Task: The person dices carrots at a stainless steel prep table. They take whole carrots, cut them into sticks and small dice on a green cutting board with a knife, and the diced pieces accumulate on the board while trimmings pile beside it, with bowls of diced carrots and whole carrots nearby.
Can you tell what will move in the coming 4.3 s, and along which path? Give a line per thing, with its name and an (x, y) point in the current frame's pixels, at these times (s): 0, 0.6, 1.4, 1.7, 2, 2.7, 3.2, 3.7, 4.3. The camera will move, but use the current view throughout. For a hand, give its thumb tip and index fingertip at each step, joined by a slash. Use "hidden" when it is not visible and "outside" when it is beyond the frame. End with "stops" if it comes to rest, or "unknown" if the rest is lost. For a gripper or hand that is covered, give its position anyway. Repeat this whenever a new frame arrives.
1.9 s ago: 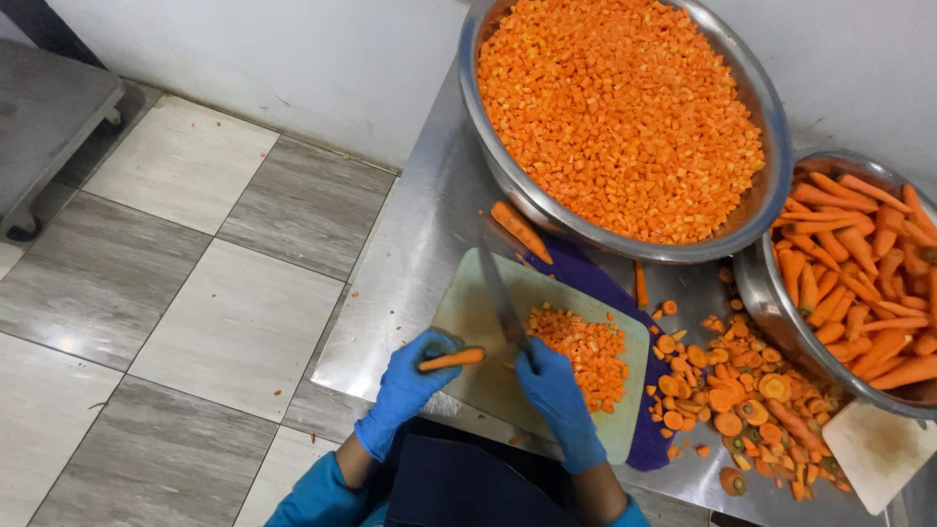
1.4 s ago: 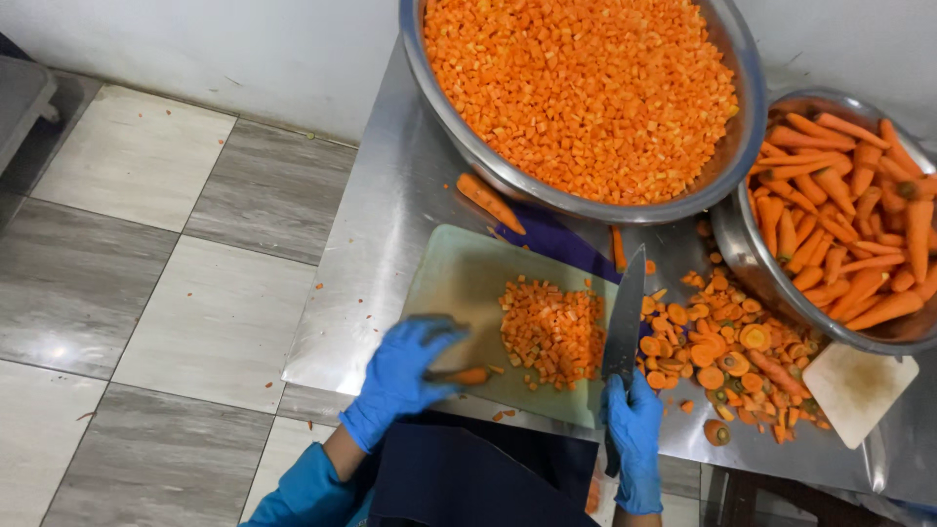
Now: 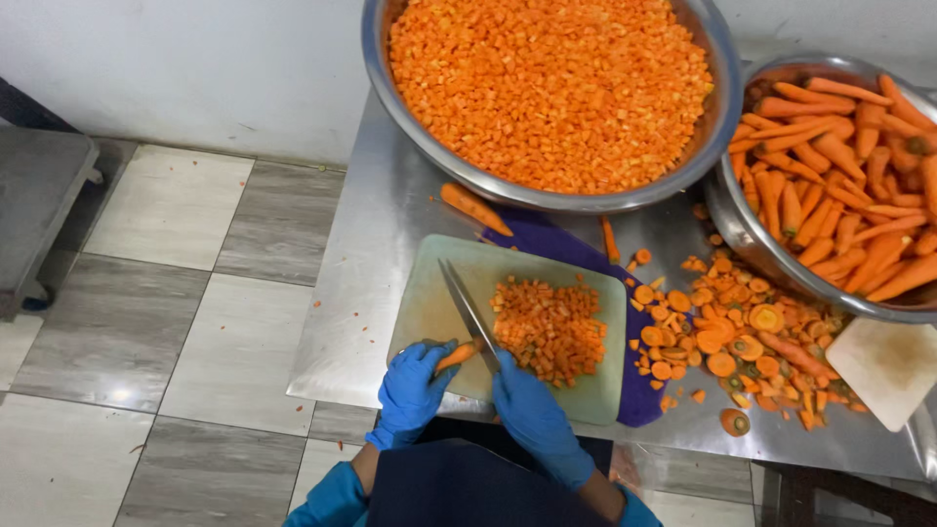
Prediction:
large kitchen knife: (474, 315) (468, 313) (523, 311) (471, 322) (482, 321) (473, 330) (472, 341) (471, 337) (496, 326)
left hand: (457, 370)/(452, 346) (463, 383)/(464, 354) (434, 350)/(456, 335) (465, 361)/(461, 334) (474, 366)/(458, 333) (479, 376)/(462, 358) (428, 342)/(450, 295) (430, 352)/(449, 295) (442, 387)/(434, 348)
right hand: (499, 382)/(501, 356) (499, 377)/(505, 366) (537, 369)/(547, 347) (497, 378)/(502, 357) (500, 387)/(509, 368) (494, 399)/(504, 386) (494, 407)/(505, 379) (496, 405)/(503, 374) (514, 383)/(526, 368)

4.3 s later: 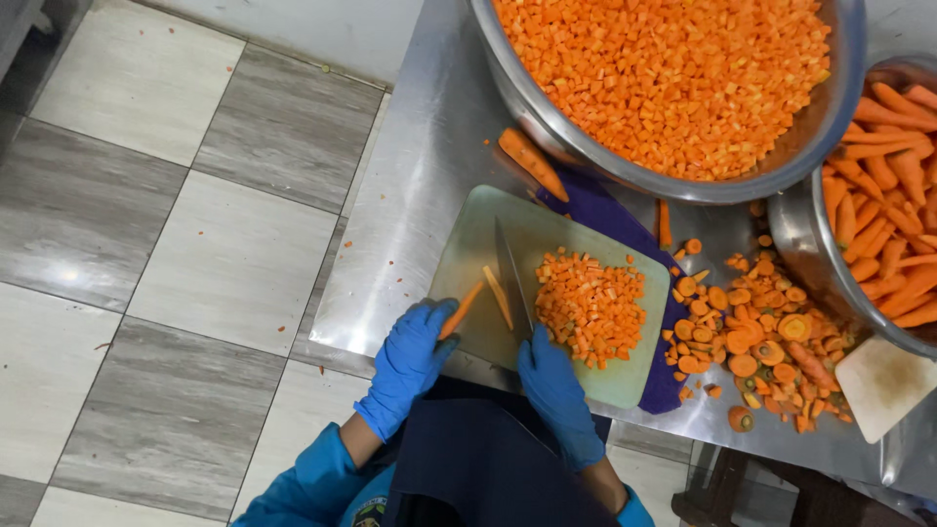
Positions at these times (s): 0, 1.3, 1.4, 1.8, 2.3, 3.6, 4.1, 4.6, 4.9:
large kitchen knife: (512, 284) (475, 307) (485, 307) (531, 296) (462, 294) (491, 292) (493, 296) (500, 292) (505, 301)
slender carrot: (463, 309) (486, 326) (486, 326) (497, 324) (478, 326) (486, 324) (486, 324) (486, 324) (496, 323)
left hand: (458, 342)/(456, 302) (451, 312)/(473, 271) (459, 314)/(473, 277) (474, 331)/(490, 314) (453, 336)/(476, 320) (455, 285)/(482, 253) (451, 296)/(492, 256) (477, 290)/(498, 251) (494, 305)/(494, 256)
right hand: (524, 345)/(535, 331) (497, 369)/(509, 349) (511, 363)/(519, 345) (543, 362)/(545, 342) (493, 356)/(504, 338) (518, 354)/(524, 331) (523, 359)/(528, 346) (521, 343)/(527, 334) (524, 357)/(534, 332)

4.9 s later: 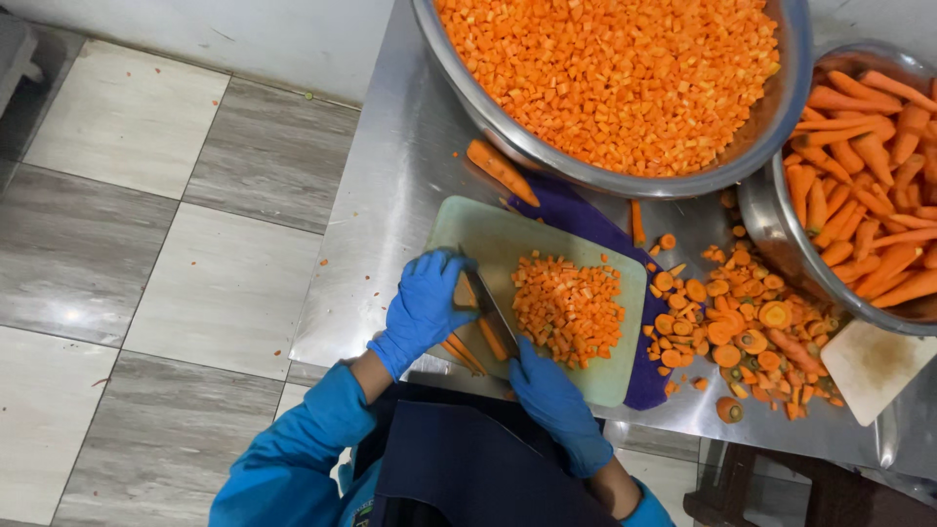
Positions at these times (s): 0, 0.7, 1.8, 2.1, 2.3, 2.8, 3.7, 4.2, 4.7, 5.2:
large kitchen knife: (490, 309) (522, 307) (502, 287) (491, 282) (497, 281) (487, 278) (460, 287) (460, 298) (442, 290) (437, 285)
slender carrot: (474, 331) (470, 343) (463, 319) (468, 321) (472, 320) (467, 327) (465, 331) (470, 323) (472, 326) (486, 316)
left hand: (477, 314)/(473, 265) (455, 356)/(483, 332) (456, 337)/(457, 314) (460, 343)/(459, 319) (461, 344)/(462, 322) (465, 348)/(459, 328) (463, 359)/(457, 323) (458, 352)/(457, 327) (449, 357)/(443, 327) (449, 346)/(440, 325)
right hand: (512, 363)/(521, 338) (531, 366)/(538, 341) (514, 348)/(524, 324) (507, 345)/(517, 321) (510, 341)/(520, 325) (499, 338)/(512, 323) (483, 349)/(494, 320) (478, 353)/(491, 332) (467, 358)/(475, 326) (465, 346)/(474, 328)

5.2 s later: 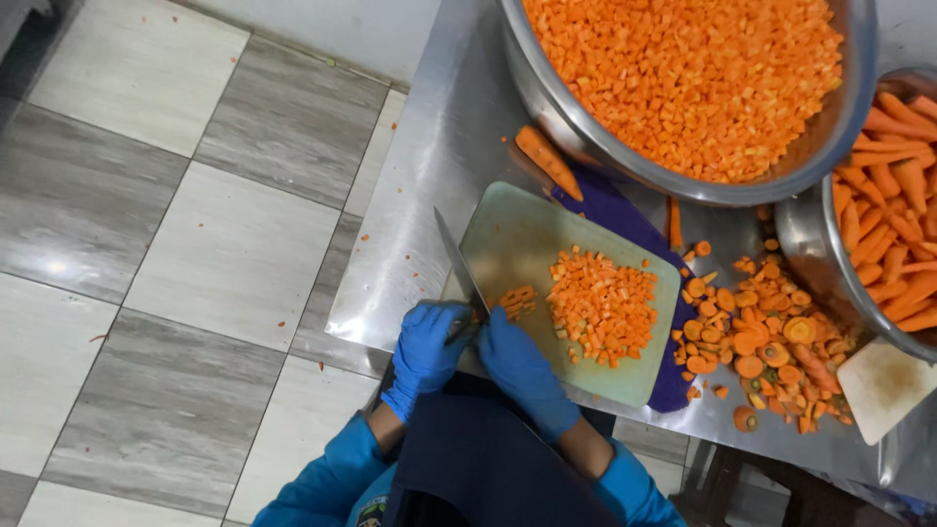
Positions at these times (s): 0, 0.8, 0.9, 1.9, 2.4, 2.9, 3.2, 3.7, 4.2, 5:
large kitchen knife: (461, 269) (533, 286) (539, 291) (640, 368) (508, 263) (481, 243) (636, 282) (489, 253) (608, 272) (495, 275)
thin carrot piece: (675, 224) (675, 224) (675, 224) (674, 235) (483, 298) (483, 305) (494, 289) (472, 308) (506, 311) (501, 307)
left hand: (472, 331)/(466, 310) (451, 304)/(444, 278) (458, 300)/(454, 275) (686, 233)/(714, 241) (489, 305)/(493, 280) (490, 313)/(490, 289) (481, 297)/(480, 269) (457, 322)/(458, 301) (483, 303)/(494, 287) (487, 292)/(481, 264)
right hand: (485, 333)/(494, 316) (532, 344)/(543, 322) (532, 352)/(543, 330) (608, 395)/(623, 379) (518, 325)/(525, 298) (495, 299)/(503, 283) (614, 338)/(630, 325) (501, 316)/(512, 295) (595, 336)/(599, 330) (514, 340)/(523, 317)

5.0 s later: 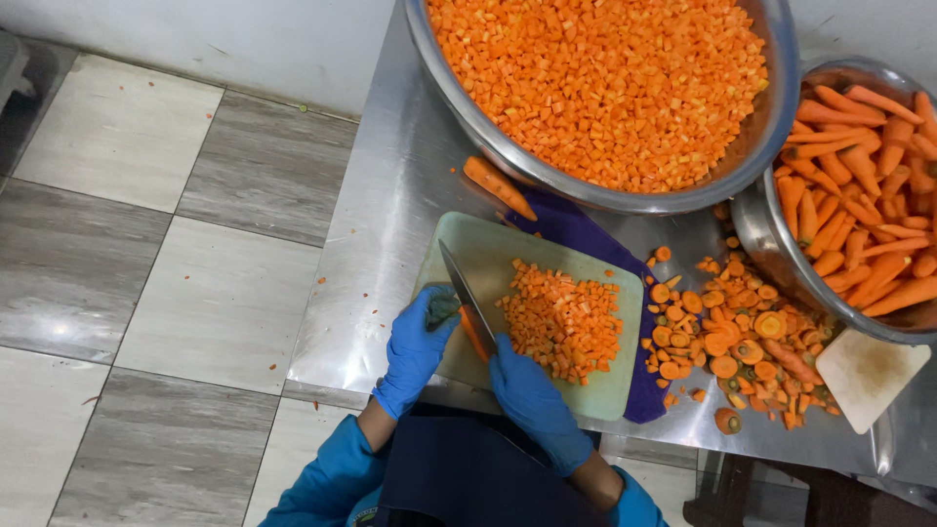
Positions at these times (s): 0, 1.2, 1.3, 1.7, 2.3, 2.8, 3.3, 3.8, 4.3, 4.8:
large kitchen knife: (468, 299) (456, 318) (453, 318) (465, 309) (506, 317) (458, 284) (458, 282) (444, 289) (437, 281) (443, 292)
thin carrot piece: (473, 331) (470, 343) (470, 343) (469, 337) (454, 331) (449, 330) (450, 331) (460, 328) (467, 322) (481, 320)
left hand: (459, 317)/(451, 290) (456, 343)/(472, 298) (455, 345)/(471, 299) (461, 331)/(456, 279) (445, 341)/(449, 318) (442, 350)/(445, 326) (447, 348)/(445, 330) (445, 348)/(445, 328) (447, 337)/(435, 317) (448, 344)/(436, 324)
right hand: (493, 361)/(501, 338) (489, 383)/(494, 361) (485, 383)/(490, 364) (488, 369)/(494, 354) (513, 384)/(527, 355) (480, 347)/(488, 334) (472, 345)/(487, 318) (466, 342)/(476, 324) (462, 335)/(468, 319) (463, 353)/(472, 328)

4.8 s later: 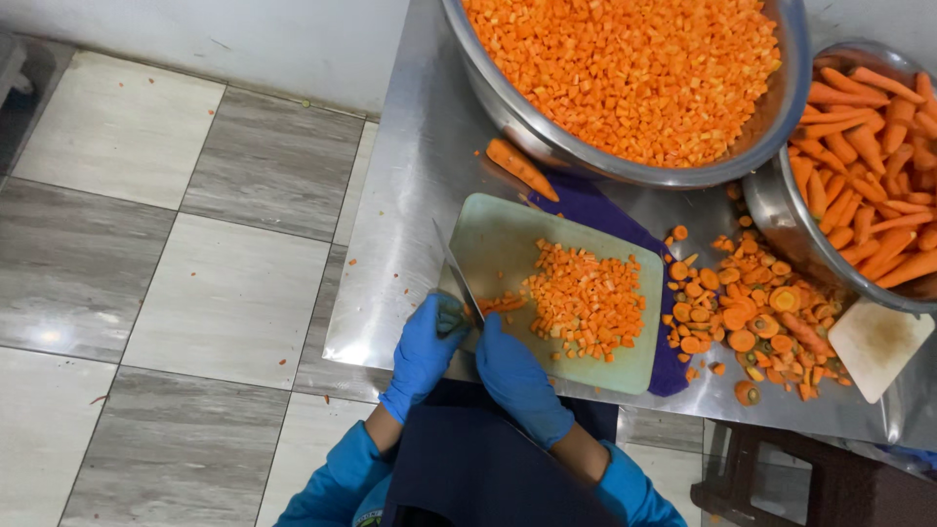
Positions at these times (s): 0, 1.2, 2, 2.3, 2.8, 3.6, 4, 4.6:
large kitchen knife: (460, 278) (508, 279) (532, 322) (557, 316) (471, 262) (476, 250) (751, 274) (482, 276)
thick tapered carrot: (521, 168) (521, 168) (513, 171) (503, 180) (453, 307) (441, 320) (459, 296) (478, 319)
left hand: (469, 328)/(456, 309) (456, 250)/(456, 223) (532, 188)/(562, 169) (523, 194)/(523, 161) (458, 323)/(451, 285) (445, 331)/(423, 296) (482, 311)/(465, 256) (483, 337)/(479, 289)
right hand: (482, 338)/(489, 313) (511, 329)/(518, 327) (538, 366)/(541, 341) (548, 369)/(554, 341) (496, 328)/(500, 295) (497, 302)/(503, 292) (718, 328)/(729, 314) (508, 346)/(512, 315)

